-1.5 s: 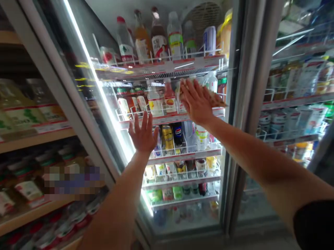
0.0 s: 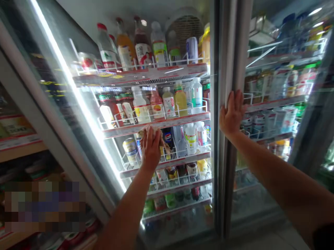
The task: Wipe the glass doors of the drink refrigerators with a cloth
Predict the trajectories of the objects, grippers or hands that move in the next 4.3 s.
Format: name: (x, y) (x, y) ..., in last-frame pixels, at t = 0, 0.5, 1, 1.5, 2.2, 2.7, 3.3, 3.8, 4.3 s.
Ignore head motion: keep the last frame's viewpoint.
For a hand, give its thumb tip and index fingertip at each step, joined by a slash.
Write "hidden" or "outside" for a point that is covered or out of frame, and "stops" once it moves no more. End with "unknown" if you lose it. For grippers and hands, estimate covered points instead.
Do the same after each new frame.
beige patterned cloth: (155, 140) (225, 108) (270, 109) (284, 111) (267, 94) (281, 104) (276, 79) (265, 92) (259, 113)
left hand: (158, 141)/(159, 131) (218, 119)/(236, 105) (270, 114)/(280, 102) (282, 113)/(294, 106) (271, 102)/(274, 91) (279, 108)/(290, 100) (279, 87)/(282, 74) (268, 98)/(269, 86) (256, 118)/(267, 110)
right hand: (222, 109)/(231, 94) (284, 96)/(292, 81) (292, 96)/(303, 81) (291, 98)/(304, 81) (295, 97)/(299, 83) (296, 97)/(300, 83) unknown

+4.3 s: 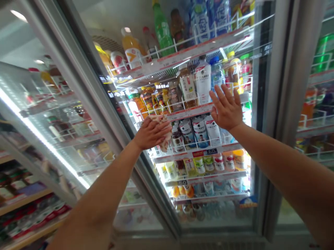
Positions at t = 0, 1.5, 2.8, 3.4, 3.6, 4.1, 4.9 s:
beige patterned cloth: (161, 131) (165, 74) (138, 90) (145, 114) (139, 114) (162, 129) (177, 94)
left hand: (163, 136)/(171, 128) (181, 89)/(178, 64) (150, 92)/(142, 77) (154, 120)/(154, 109) (150, 120)/(145, 107) (166, 134)/(171, 124) (185, 101)/(187, 86)

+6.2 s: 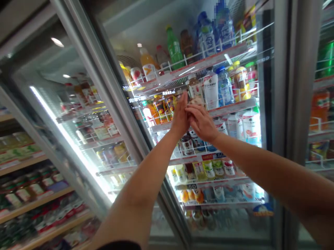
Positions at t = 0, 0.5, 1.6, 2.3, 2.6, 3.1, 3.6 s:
beige patterned cloth: (193, 108) (189, 91) (191, 58) (216, 78) (219, 80) (224, 77) (221, 93)
left hand: (192, 111)/(186, 93) (163, 126)/(156, 113) stops
right hand: (193, 117)/(186, 108) (187, 99)/(175, 89) (192, 77)/(185, 56) (214, 96)/(209, 80) (217, 93)/(208, 82) (212, 93)/(204, 80) (211, 102)/(203, 90)

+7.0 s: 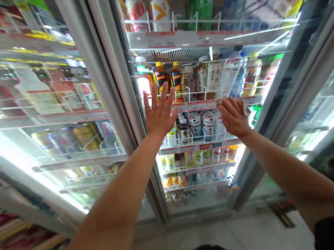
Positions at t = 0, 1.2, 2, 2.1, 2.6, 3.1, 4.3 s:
beige patterned cloth: (235, 108) (217, 159) (205, 147) (203, 143) (194, 158) (194, 146) (204, 142)
left hand: (178, 108)/(176, 88) (235, 180)/(228, 163) (213, 152)/(214, 146) (212, 147)/(210, 143) (204, 164)/(200, 155) (203, 153)/(201, 143) (211, 148)/(210, 136)
right hand: (224, 118)/(219, 107) (213, 166)/(211, 154) (238, 145)/(248, 133) (239, 146)/(248, 133) (237, 146)/(248, 135) (237, 146)/(247, 135) (239, 145)/(241, 134)

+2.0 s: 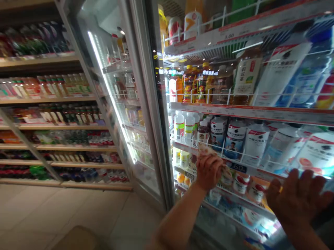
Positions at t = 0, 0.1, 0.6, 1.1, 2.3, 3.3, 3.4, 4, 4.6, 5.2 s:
beige patterned cloth: (210, 157) (210, 151) (195, 162) (196, 149) (205, 149) (191, 163) (189, 160) (173, 146) (173, 125) (182, 133)
left hand: (218, 167)/(221, 161) (218, 161)/(218, 155) (204, 175)/(202, 162) (205, 161)/(203, 148) (214, 160)/(214, 145) (200, 171)/(200, 158) (198, 169)/(198, 157) (183, 156)/(180, 144) (181, 138)/(179, 124) (191, 148)/(191, 133)
right hand: (269, 183)/(294, 172) (269, 185)/(295, 172) (268, 183)/(292, 174) (268, 183)/(289, 174) (273, 184)/(282, 169) (273, 185)/(285, 174) (273, 185)/(285, 174) (274, 186)/(289, 175) unknown

